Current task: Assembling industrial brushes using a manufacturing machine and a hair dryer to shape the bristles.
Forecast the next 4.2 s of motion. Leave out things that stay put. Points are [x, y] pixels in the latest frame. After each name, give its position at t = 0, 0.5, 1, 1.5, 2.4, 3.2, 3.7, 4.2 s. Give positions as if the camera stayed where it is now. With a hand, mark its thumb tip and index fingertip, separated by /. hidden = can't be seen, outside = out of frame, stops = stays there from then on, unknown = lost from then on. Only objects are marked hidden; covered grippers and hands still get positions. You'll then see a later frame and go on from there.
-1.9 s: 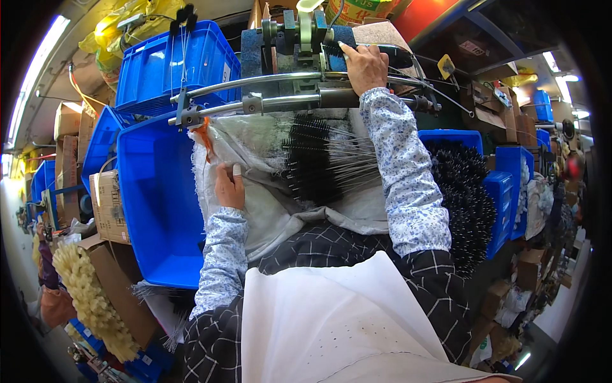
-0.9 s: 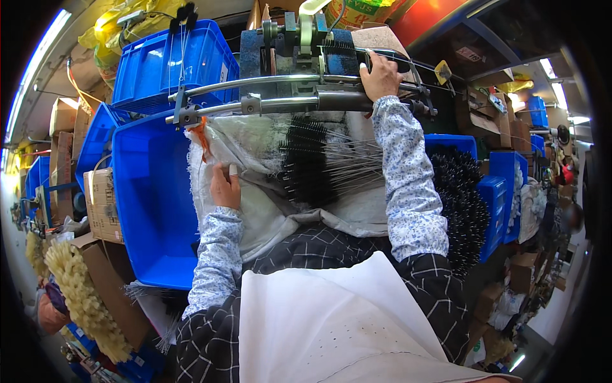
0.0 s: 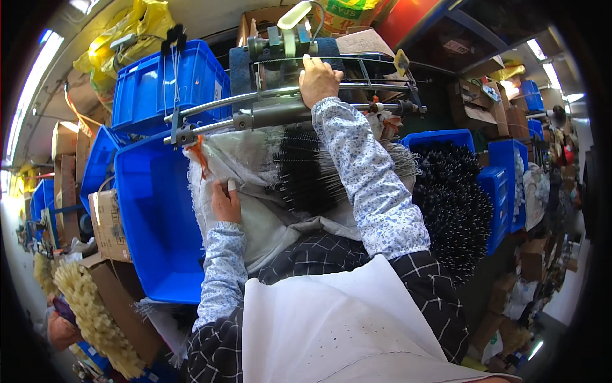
single black wire-stem brush: [330, 63] [373, 61] [377, 135] hidden hidden hidden hidden hidden
bundle of black wire-stem brushes: [318, 170] [318, 170] [318, 170] [326, 165] [337, 193] [414, 251] [387, 255] [440, 291]
left hand: [232, 185]/[223, 180] [219, 185]/[211, 180] [202, 165]/[207, 162] [341, 156]/[337, 125] [340, 205]/[351, 178] [431, 241]/[446, 207] [506, 216]/[488, 202] [493, 189]/[504, 180]
right hand: [307, 71]/[306, 62] [347, 53]/[351, 54] [346, 139]/[347, 121] [347, 177]/[339, 184] [352, 209]/[376, 193] [444, 278]/[447, 257] [400, 249]/[399, 223] [469, 306]/[469, 298]

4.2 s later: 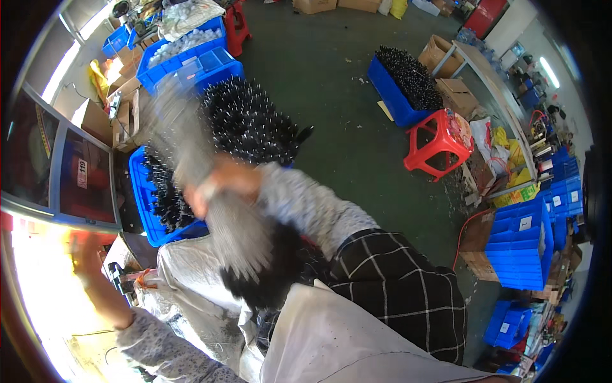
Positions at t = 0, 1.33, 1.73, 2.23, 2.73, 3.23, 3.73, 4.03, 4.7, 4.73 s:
bundle of black wire-stem brushes: [229, 218] [301, 192] [334, 181] [318, 194] [317, 186] [292, 165] [279, 147] [283, 137] [273, 145] [273, 145]
left hand: [103, 252]/[93, 232] [267, 175]/[261, 170] [246, 167]/[253, 154] [245, 163]/[254, 152] [244, 168]/[252, 156] [242, 174]/[247, 161] [243, 180]/[246, 166] [245, 180]/[256, 171] [243, 186]/[252, 174] [245, 187]/[255, 175]
right hand: [209, 193]/[203, 197] [276, 152]/[277, 160] [319, 141]/[311, 149] [292, 167]/[287, 176] [283, 159]/[282, 169] [291, 132]/[284, 136] [306, 149]/[297, 153] [312, 160]/[303, 162] [295, 54]/[296, 49] [283, 47]/[284, 42]

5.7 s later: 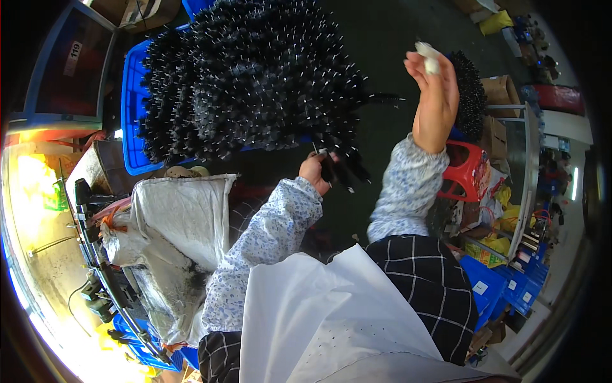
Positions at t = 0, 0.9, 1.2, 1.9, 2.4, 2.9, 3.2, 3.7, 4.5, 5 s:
pair of black wire-stem brushes: [330, 165] [314, 158] [312, 104] [356, 194] [333, 147] [327, 144] [333, 136] hidden hidden hidden
single black wire-stem brush: [375, 100] [375, 100] [375, 100] [375, 100] [375, 100] [375, 100] [375, 100] [375, 100] [375, 100] [367, 60]
left hand: [321, 153]/[327, 150] [311, 136]/[316, 139] [315, 100]/[321, 101] [361, 184]/[368, 189] [326, 140]/[333, 139] [293, 155]/[304, 157] [278, 165]/[285, 164] [247, 168]/[255, 165] [247, 176]/[254, 175] [234, 177]/[241, 174]
right hand: [431, 64]/[422, 50] [333, 156]/[353, 131] [334, 88]/[340, 81] [335, 115]/[336, 113] [334, 118]/[335, 118] [328, 158]/[339, 136] [335, 140]/[343, 128] [366, 115]/[367, 108] [349, 113]/[350, 103] [378, 61]/[381, 62]

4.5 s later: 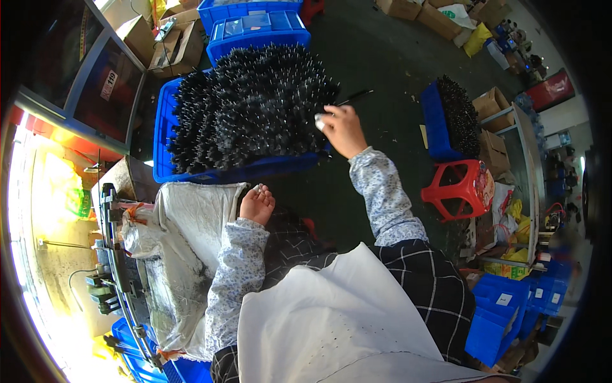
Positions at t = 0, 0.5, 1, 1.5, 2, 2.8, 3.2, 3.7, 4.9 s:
single black wire-stem brush: [348, 100] [349, 90] [371, 41] [275, 76] hidden hidden hidden hidden hidden
bundle of black wire-stem brushes: hidden hidden hidden hidden [359, 374] [359, 374] [367, 374] [373, 365] outside
left hand: [255, 188]/[261, 186] [244, 190]/[250, 187] [230, 198]/[235, 194] [188, 304]/[189, 293] [268, 360]/[266, 356] [359, 329]/[360, 336] [382, 346]/[383, 350] [391, 340]/[392, 342] [368, 358]/[364, 352]
right hand: [327, 120]/[326, 113] [355, 88]/[360, 90] [394, 18]/[389, 24] [269, 74]/[274, 67] [187, 83]/[177, 72] [263, 338]/[262, 349] [259, 342]/[257, 350] [256, 341]/[253, 348] [261, 350]/[259, 354]

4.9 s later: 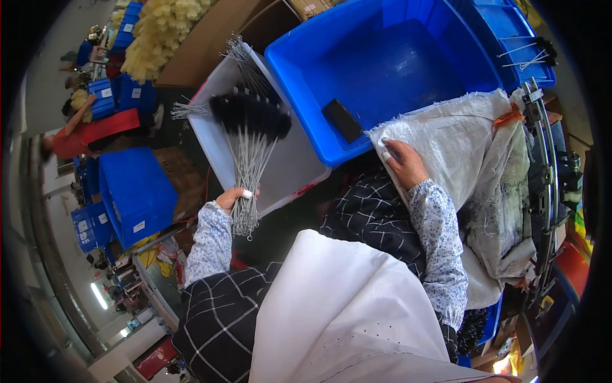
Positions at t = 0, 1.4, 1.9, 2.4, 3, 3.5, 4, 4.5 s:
bundle of black wire-stem brushes: [249, 153] [535, 308] hidden [464, 106] [557, 232] [572, 239] hidden hidden
black hair dryer: [544, 241] [544, 241] [544, 241] [544, 241] [541, 240] [519, 276] [513, 368] [526, 307]
left hand: [249, 194]/[257, 192] [350, 225]/[367, 214] [406, 234]/[403, 217] [179, 220]/[193, 214] [395, 174]/[402, 165] [355, 209]/[369, 198] [360, 224]/[386, 217] [334, 219]/[378, 209]
right hand: [389, 157]/[388, 142] [487, 255]/[495, 225] [415, 281]/[421, 281] [453, 239]/[488, 216] [518, 245]/[515, 244] [515, 283]/[509, 283] [501, 353]/[502, 349] [516, 319]/[524, 302]

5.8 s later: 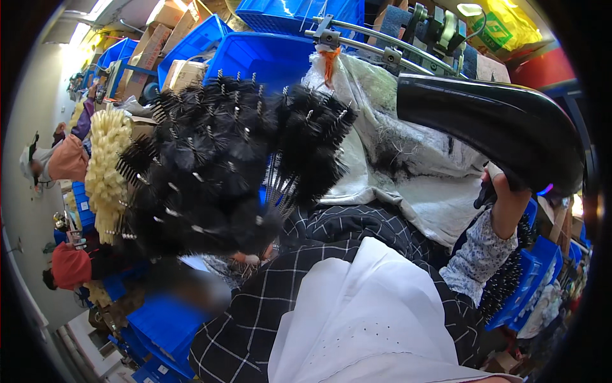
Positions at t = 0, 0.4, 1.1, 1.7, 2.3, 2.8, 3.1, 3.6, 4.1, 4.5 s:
bundle of black wire-stem brushes: [234, 182] [238, 179] [251, 161] [250, 159] [249, 158] [233, 150] [238, 155] [241, 143] [231, 143] [260, 157]
black hair dryer: [502, 134] [504, 160] [490, 142] [480, 155] [486, 148] [487, 157] [491, 150] hidden hidden hidden
left hand: [261, 248]/[273, 225] [267, 244]/[276, 224] [275, 225]/[272, 200] [274, 223]/[270, 197] [274, 223]/[269, 195] [266, 212]/[254, 190] [263, 208]/[252, 189] [236, 196]/[223, 176] [215, 192]/[203, 172] [215, 186]/[214, 177]
right hand: [488, 175]/[497, 163] [489, 193]/[506, 168] [507, 187]/[505, 155] [503, 185]/[501, 152] [482, 175]/[497, 159] [490, 175]/[501, 155] [489, 178]/[502, 158] unknown

